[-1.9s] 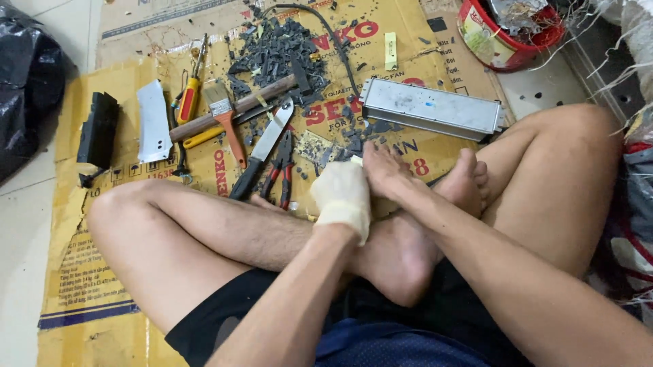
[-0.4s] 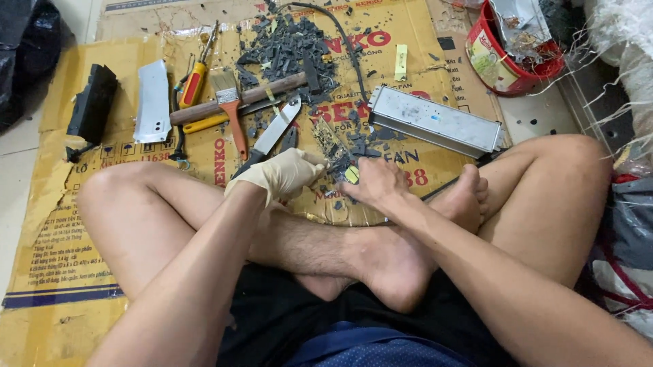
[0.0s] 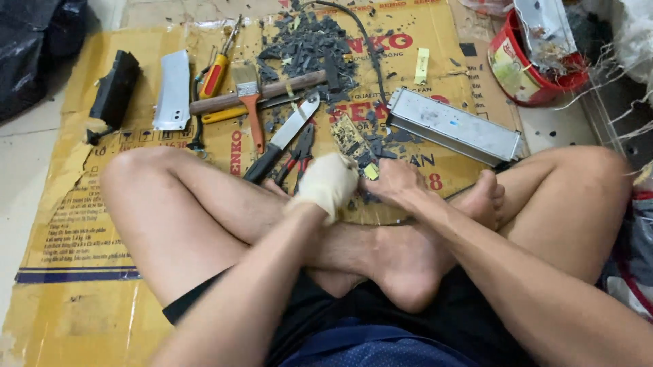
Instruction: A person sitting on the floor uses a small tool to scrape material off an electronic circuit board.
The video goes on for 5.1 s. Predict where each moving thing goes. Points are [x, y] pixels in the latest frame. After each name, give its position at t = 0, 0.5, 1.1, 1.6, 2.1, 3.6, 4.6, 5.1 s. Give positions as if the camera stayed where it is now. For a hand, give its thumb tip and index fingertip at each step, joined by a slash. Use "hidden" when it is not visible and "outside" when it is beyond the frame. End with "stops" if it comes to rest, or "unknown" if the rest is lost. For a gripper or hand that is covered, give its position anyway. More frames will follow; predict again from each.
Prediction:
circuit board with grey potting: [355, 149] [351, 150] [352, 150] [357, 153] [357, 151] [348, 161] [355, 167] [358, 165]
small screwdriver with amber handle: hidden hidden hidden [351, 179] hidden [334, 175] hidden hidden
left hand: [354, 170]/[358, 173] [354, 174]/[359, 172] [350, 172]/[349, 170] [352, 176]/[353, 170] [354, 173]/[358, 172] [331, 182]/[335, 176] [347, 179]/[349, 183] [346, 174]/[350, 178]
right hand: [360, 182]/[383, 182] [358, 185]/[376, 184] [356, 184]/[374, 185] [353, 182]/[374, 196] [359, 187]/[379, 189] [376, 180]/[373, 158] [372, 188]/[384, 165] [372, 184]/[383, 167]

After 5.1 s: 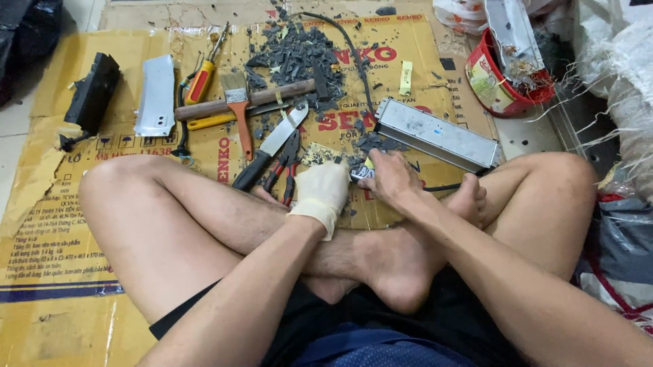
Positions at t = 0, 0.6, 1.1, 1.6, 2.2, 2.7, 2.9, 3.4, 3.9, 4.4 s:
circuit board with grey potting: [349, 165] [357, 162] [352, 172] [347, 180] [350, 182] [352, 180] [352, 179] [351, 176] [352, 175] [343, 170]
left hand: [339, 173]/[342, 177] [342, 165]/[343, 174] [328, 172]/[330, 171] [326, 179]/[328, 183] [333, 185]/[335, 188] [334, 178]/[336, 179] [331, 181]/[336, 185] [337, 182]/[341, 188] [333, 178]/[339, 187] [334, 170]/[335, 171]
right hand: [363, 183]/[373, 166] [367, 180]/[378, 162] [367, 186]/[371, 166] [365, 196]/[367, 172] [367, 197]/[367, 170] [365, 196]/[371, 172] [364, 195]/[370, 172] [364, 193]/[369, 171] [362, 191]/[368, 172] [346, 184]/[365, 168]

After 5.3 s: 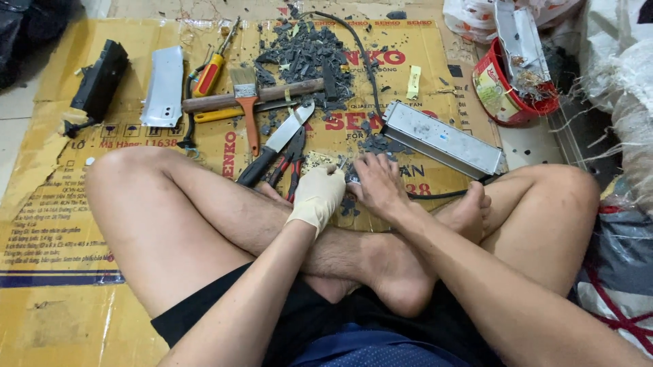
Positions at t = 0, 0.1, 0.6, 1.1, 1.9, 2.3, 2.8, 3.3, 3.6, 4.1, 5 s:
right hand: [351, 184]/[357, 172] [352, 182]/[357, 172] [347, 187]/[363, 168] [348, 187]/[365, 169] [347, 188]/[367, 167] [347, 166]/[363, 163] [355, 163]/[354, 159] [357, 162]/[357, 160] [360, 165]/[358, 162] [365, 164]/[359, 161] [360, 157]/[361, 158]

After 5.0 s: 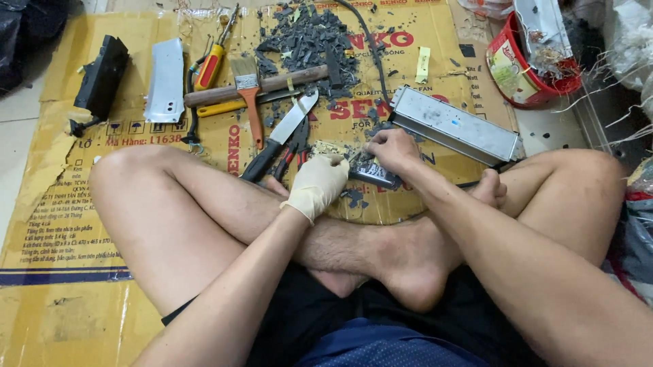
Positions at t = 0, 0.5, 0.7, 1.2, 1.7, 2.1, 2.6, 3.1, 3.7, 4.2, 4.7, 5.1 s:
circuit board with grey potting: [358, 165] [369, 167] [369, 167] [370, 166] [366, 167] [370, 164] [372, 164] [365, 162] [366, 159] [362, 162] [355, 162] [352, 159]
small screwdriver with amber handle: [346, 165] [355, 158] [359, 155] [357, 158] [355, 161] [356, 163] [356, 165] [357, 167] [358, 164] [355, 163] [347, 162] [325, 160]
pliers with red and black handles: [295, 148] [295, 148] [295, 148] [295, 148] [295, 148] [295, 148] [295, 148] [295, 148] [295, 148] [295, 148] [295, 148] [295, 125]
left hand: [346, 162]/[347, 162] [358, 165]/[357, 164] [352, 158]/[354, 162] [359, 163]/[355, 169] [354, 167]/[355, 165] [358, 168]/[354, 164] [359, 164]/[357, 171] [354, 164]/[342, 165] [355, 167]/[361, 175] [356, 164]/[356, 164] [353, 163]/[351, 165] [303, 137]/[309, 138]
right hand: [367, 147]/[369, 149] [379, 183]/[386, 156] [378, 183]/[383, 156] [375, 180]/[383, 156] [376, 181]/[383, 155] [377, 178]/[383, 155] [376, 180]/[384, 155] [375, 183]/[385, 156] [378, 180]/[387, 156] [368, 154]/[373, 152] [372, 151]/[377, 151] [373, 186]/[393, 161]

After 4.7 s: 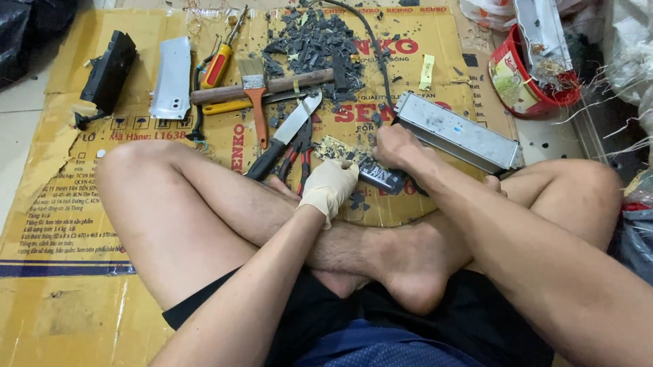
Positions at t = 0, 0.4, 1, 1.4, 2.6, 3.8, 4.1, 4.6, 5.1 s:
circuit board with grey potting: [359, 165] [356, 162] [353, 165] [354, 174] [358, 175] [359, 173] [359, 173] [359, 173] [348, 177]
small screwdriver with amber handle: [352, 165] [331, 162] [340, 186] stops
pliers with red and black handles: [299, 148] [303, 126] [299, 107] [330, 150] [335, 151] [365, 141] [355, 146] [286, 126] [276, 123]
left hand: [357, 167]/[355, 168] [309, 139]/[314, 140] [302, 134]/[291, 126] [318, 140]/[319, 136] [324, 143]/[329, 127] [361, 156]/[337, 171] [345, 154]/[341, 141] [293, 139]/[294, 140] [288, 138]/[272, 138]
right hand: [375, 155]/[379, 155] [377, 189]/[396, 165] [385, 189]/[390, 158] [388, 190]/[385, 158] [389, 187]/[387, 160] [412, 117]/[409, 131] [420, 123]/[403, 142] [549, 61]/[539, 58] [360, 198]/[369, 167]

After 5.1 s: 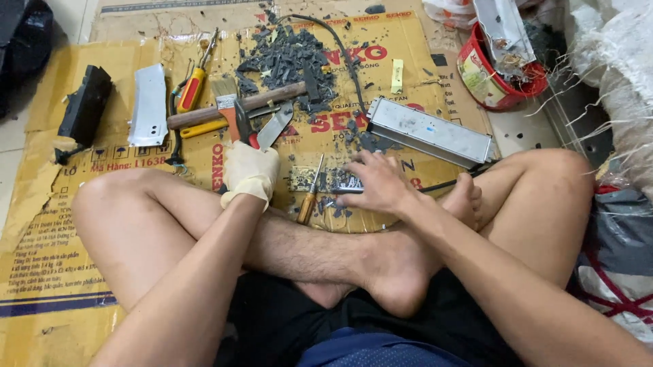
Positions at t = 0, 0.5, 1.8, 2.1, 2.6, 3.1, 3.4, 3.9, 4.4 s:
circuit board with grey potting: [329, 181] [340, 160] [337, 161] [337, 161] [341, 170] [338, 163] [339, 164] [338, 157] [341, 156]
small screwdriver with amber handle: [311, 194] [322, 178] [328, 181] [322, 183] hidden hidden hidden hidden [329, 168]
pliers with red and black handles: [249, 136] [267, 145] stops
left hand: [262, 149]/[247, 150] [314, 195]/[306, 191] [325, 181]/[322, 177] [309, 187]/[309, 185] [329, 176]/[323, 180] [323, 185]/[323, 185] [321, 180]/[324, 184] [349, 188]/[348, 193] [329, 171]/[326, 168]
right hand: [337, 202]/[344, 170] [359, 186]/[361, 165] [353, 195]/[363, 171] [355, 198]/[358, 170] [354, 198]/[358, 172] [349, 198]/[361, 173] [349, 196]/[361, 175] [359, 186]/[361, 165] [352, 180]/[363, 158]

